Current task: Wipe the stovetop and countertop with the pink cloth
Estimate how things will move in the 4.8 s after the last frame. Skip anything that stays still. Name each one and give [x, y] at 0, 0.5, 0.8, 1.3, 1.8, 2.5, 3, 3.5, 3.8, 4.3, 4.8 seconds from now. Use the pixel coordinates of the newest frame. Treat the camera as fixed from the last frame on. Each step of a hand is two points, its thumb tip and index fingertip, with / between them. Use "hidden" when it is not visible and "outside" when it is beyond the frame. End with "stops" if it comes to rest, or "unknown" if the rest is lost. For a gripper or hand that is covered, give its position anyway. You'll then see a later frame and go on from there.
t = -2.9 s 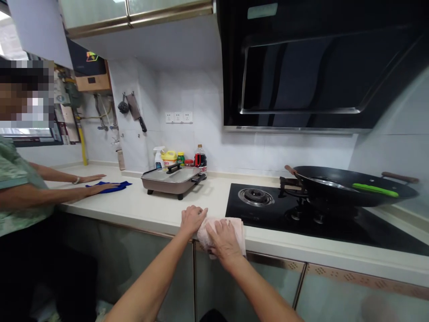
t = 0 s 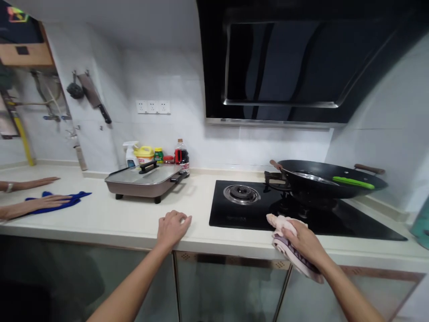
pink cloth: [290, 243] [232, 211] [228, 218] [226, 238] [255, 243] [331, 239] [328, 238] [261, 226] [267, 220] [249, 215] [213, 233]
right hand: [283, 227]/[280, 221] [226, 199]/[224, 195] [213, 214]/[213, 211] [211, 243]/[209, 238] [245, 233]/[249, 235] [325, 213]/[326, 220] [314, 230]/[318, 221] [262, 232]/[259, 226] [260, 208]/[258, 203] [244, 213]/[241, 210] [205, 240]/[202, 234]

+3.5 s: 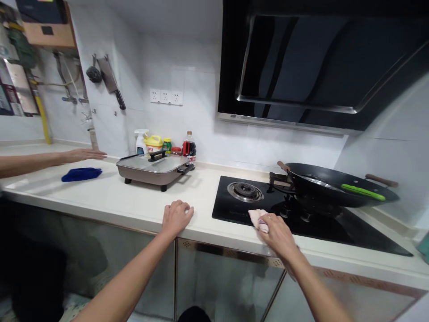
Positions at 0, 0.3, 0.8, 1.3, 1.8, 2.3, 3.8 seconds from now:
pink cloth: [263, 224] [268, 219] [251, 212] [215, 225] [247, 230] [316, 242] [207, 230]
left hand: [191, 208]/[189, 211] [191, 208]/[189, 212] [192, 209]/[190, 212] [190, 207]/[189, 212] [189, 207]/[189, 212] [190, 208]/[189, 212] [184, 200]/[185, 209]
right hand: [263, 229]/[260, 224] [263, 206]/[262, 201] [247, 210]/[244, 206] [208, 230]/[205, 224] [245, 233]/[241, 225] [311, 243]/[312, 237] [203, 235]/[199, 225]

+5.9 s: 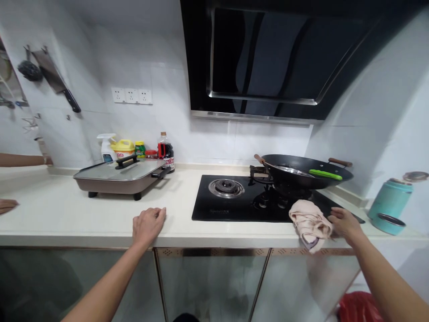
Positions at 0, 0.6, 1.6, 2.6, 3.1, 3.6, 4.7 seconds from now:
pink cloth: [310, 224] [304, 215] [277, 219] [248, 194] [248, 193] [266, 191] [246, 193]

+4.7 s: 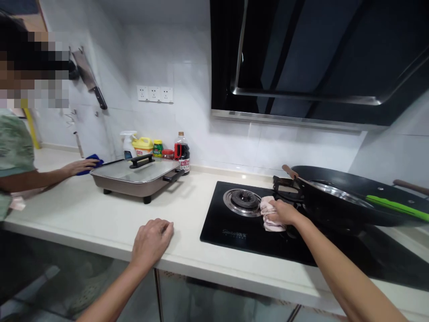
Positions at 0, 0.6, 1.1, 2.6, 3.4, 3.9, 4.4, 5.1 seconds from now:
pink cloth: [271, 215] [267, 217] [298, 216] [371, 266] [297, 269] [409, 264] [376, 246] [328, 286]
right hand: [267, 217]/[268, 207] [279, 224]/[262, 210] [309, 225]/[295, 211] [379, 279]/[374, 265] [308, 279]/[304, 264] [414, 263]/[416, 249] [374, 240]/[374, 239] [330, 290]/[325, 281]

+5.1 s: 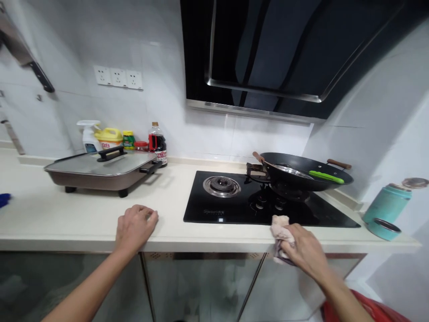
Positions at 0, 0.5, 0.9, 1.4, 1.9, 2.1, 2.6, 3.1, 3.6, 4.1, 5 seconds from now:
pink cloth: [282, 238] [184, 241] [257, 237] [240, 239] [159, 241] [154, 246] [167, 237] [179, 236] [124, 237] [73, 242] [161, 242]
left hand: [153, 213]/[153, 217] [152, 213]/[152, 218] [152, 214]/[153, 219] [154, 214]/[155, 219] [146, 213]/[152, 218] [133, 209]/[145, 214] [149, 211]/[154, 209] [204, 247]/[196, 226] [118, 266]/[128, 223] [58, 271]/[85, 222] [153, 259]/[160, 231]
right hand: [283, 240]/[280, 235] [188, 247]/[185, 233] [260, 233]/[253, 229] [237, 234]/[235, 229] [159, 241]/[159, 227] [154, 233]/[152, 227] [210, 227]/[205, 217] [233, 225]/[235, 215] [233, 224]/[234, 216] [231, 223]/[233, 215] [230, 222]/[231, 215]

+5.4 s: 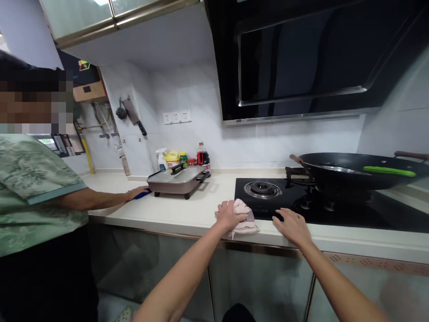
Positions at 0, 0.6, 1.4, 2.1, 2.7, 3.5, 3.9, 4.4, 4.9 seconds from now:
pink cloth: [241, 219] [206, 213] [208, 202] [231, 194] [219, 231] [213, 210] [227, 225] [259, 233] [254, 238]
left hand: [247, 217]/[235, 206] [205, 213]/[204, 198] [214, 199]/[209, 194] [235, 189]/[234, 190] [218, 233]/[222, 225] [216, 200]/[216, 198] [233, 219]/[233, 218] [280, 249]/[273, 230] [226, 221]/[231, 211]
right hand: [275, 217]/[276, 212] [277, 219]/[276, 212] [276, 226]/[278, 217] [279, 221]/[278, 215] [281, 223]/[277, 216] [281, 223]/[278, 216] [282, 223]/[281, 218] [290, 213]/[287, 210] [252, 244]/[252, 224]

